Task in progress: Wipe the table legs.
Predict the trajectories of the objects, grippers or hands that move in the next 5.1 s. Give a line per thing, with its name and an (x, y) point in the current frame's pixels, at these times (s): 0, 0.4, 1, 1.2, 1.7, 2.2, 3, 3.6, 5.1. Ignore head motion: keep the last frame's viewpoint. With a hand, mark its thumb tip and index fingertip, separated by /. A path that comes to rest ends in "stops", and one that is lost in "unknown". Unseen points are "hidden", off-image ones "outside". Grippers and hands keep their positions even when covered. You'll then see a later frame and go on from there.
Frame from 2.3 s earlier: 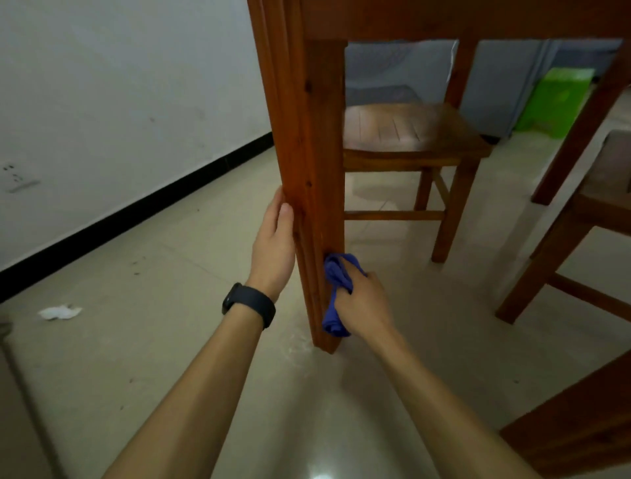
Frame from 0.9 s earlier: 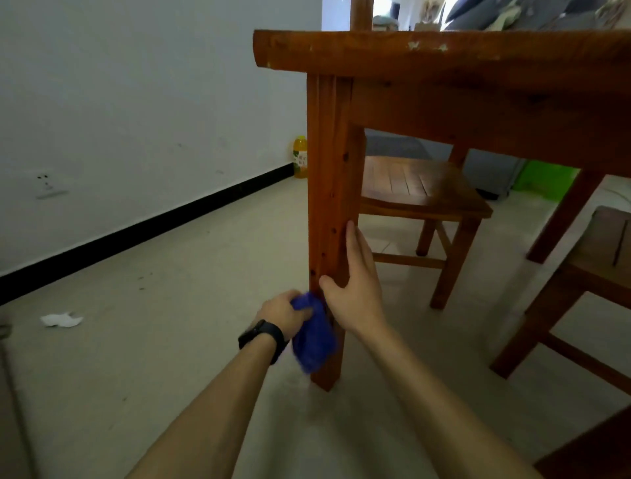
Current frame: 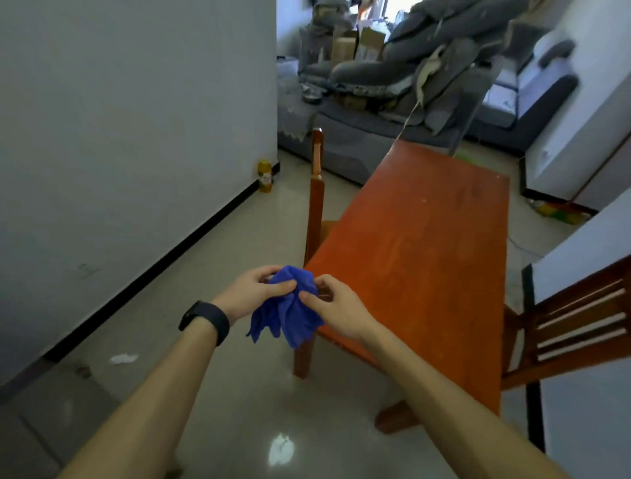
blue cleaning cloth: (286, 306) (302, 265) (328, 246) (337, 249) (324, 269) (238, 269) (289, 299) (274, 313) (292, 322)
left hand: (298, 281)/(298, 273) (312, 227)/(304, 231) (339, 232)/(331, 231) (342, 236)/(342, 236) (335, 248)/(345, 255) (279, 257)/(294, 270) (293, 288)/(304, 304) (294, 291)/(308, 303) (304, 318)/(304, 325)
right hand: (301, 292)/(305, 290) (318, 244)/(321, 243) (319, 243)/(340, 222) (342, 251)/(352, 230) (329, 273)/(351, 271) (240, 274)/(254, 285) (289, 298)/(284, 311) (271, 316)/(271, 329) (289, 324)/(293, 325)

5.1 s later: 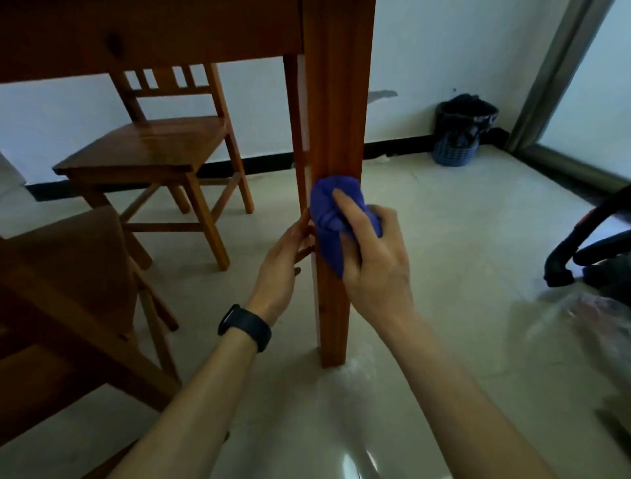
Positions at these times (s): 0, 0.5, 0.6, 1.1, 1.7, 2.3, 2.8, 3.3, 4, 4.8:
blue cleaning cloth: (337, 219) (334, 296) (328, 281) (359, 378) (322, 357) (347, 202) (342, 327) (273, 226) (277, 221) (290, 183)
left hand: (301, 218)/(316, 211) (296, 226)/(314, 223) (298, 231)/(313, 228) (303, 239)/(318, 239) (305, 250)/(318, 248) (281, 226)/(306, 234) (327, 287)/(323, 285) (262, 200)/(255, 189) (271, 214)/(276, 213) (313, 207)/(296, 162)
right hand: (344, 234)/(349, 190) (337, 308)/(345, 277) (327, 296)/(328, 265) (369, 378)/(372, 349) (323, 359)/(332, 351) (337, 206)/(381, 154) (340, 333)/(346, 293) (319, 283)/(341, 235) (322, 269)/(351, 217) (337, 263)/(357, 202)

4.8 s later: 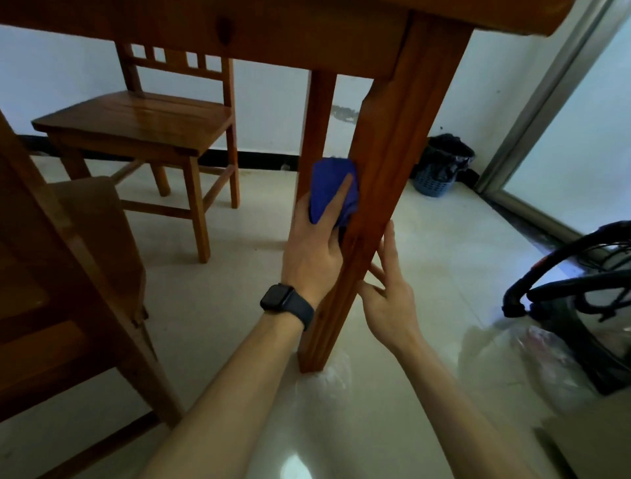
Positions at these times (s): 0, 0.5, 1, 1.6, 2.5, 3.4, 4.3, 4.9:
blue cleaning cloth: (331, 193) (282, 274) (279, 378) (300, 446) hidden hidden hidden hidden
left hand: (348, 219)/(342, 174) (284, 256)/(284, 268) (288, 361)/(291, 356) (300, 424)/(301, 424) unknown

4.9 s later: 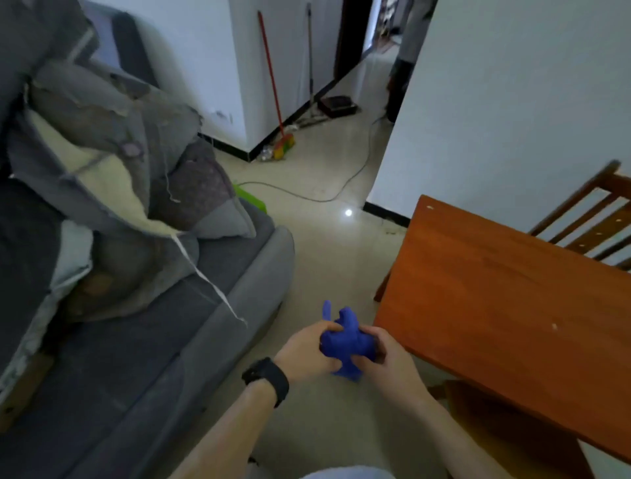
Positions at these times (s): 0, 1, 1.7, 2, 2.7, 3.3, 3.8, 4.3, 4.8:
blue cleaning cloth: (346, 343) (429, 236) (410, 226) (362, 215) (367, 200) (389, 240) (392, 249) (393, 255) (396, 249)
left hand: (339, 363)/(340, 329) (441, 229)/(440, 232) (433, 212)/(436, 215) (411, 195)/(425, 205) (412, 196)/(420, 204) (415, 202)/(421, 205) stops
right hand: (355, 361)/(357, 332) (438, 233)/(449, 239) (415, 231)/(421, 237) (365, 217)/(365, 227) (368, 204)/(369, 205) (389, 242)/(396, 249) (386, 247)/(397, 251) (387, 252)/(397, 257) (393, 245)/(398, 251)

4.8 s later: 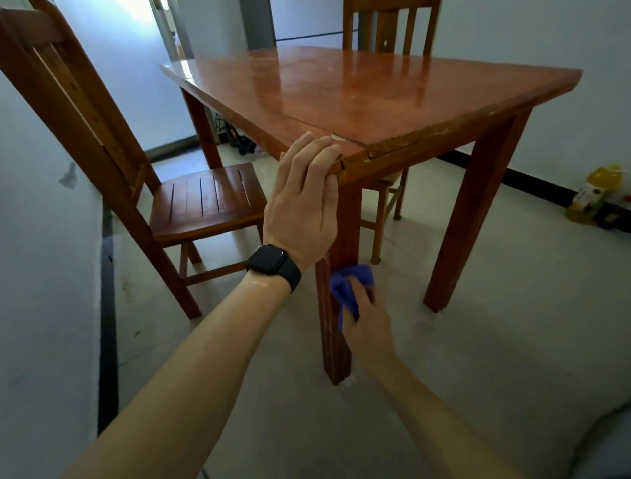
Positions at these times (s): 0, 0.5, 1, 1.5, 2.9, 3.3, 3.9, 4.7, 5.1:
blue cleaning cloth: (349, 288) (347, 267) (351, 310) (288, 262) (327, 349) (306, 323) (339, 402) (361, 377) (334, 287)
left hand: (329, 174)/(331, 147) (331, 173)/(331, 145) (324, 199)/(305, 147) (288, 252)/(271, 223) (324, 339)/(321, 318) (305, 321)/(297, 304) (340, 383)/(340, 372) (317, 315)/(328, 306) (308, 312)/(323, 299)
right hand: (344, 303)/(350, 279) (336, 288)/(347, 249) (356, 296)/(368, 273) (342, 215)/(372, 179) (318, 236)/(349, 212) (320, 285)/(350, 255) (338, 374)/(340, 363) (362, 370)/(363, 348) (336, 303)/(340, 272)

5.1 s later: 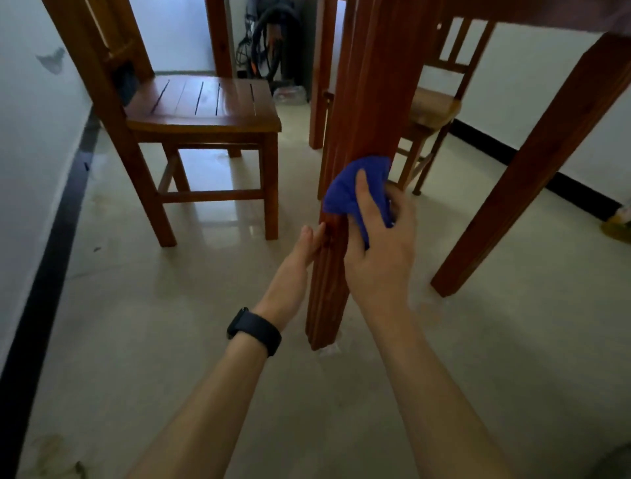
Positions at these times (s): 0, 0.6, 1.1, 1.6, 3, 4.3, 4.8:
blue cleaning cloth: (357, 193) (356, 212) (352, 231) (343, 268) (344, 315) (279, 405) (303, 353)
left hand: (310, 227)/(332, 221) (307, 213)/(333, 213) (314, 213)/(338, 204) (308, 211)/(334, 203) (361, 203)/(333, 165) (285, 378)/(280, 366) (294, 340)/(295, 339)
right hand: (355, 217)/(371, 174) (358, 229)/(366, 186) (356, 242)/(363, 202) (344, 287)/(346, 253) (342, 320)/(367, 315) (297, 406)/(297, 375) (316, 269)/(354, 247)

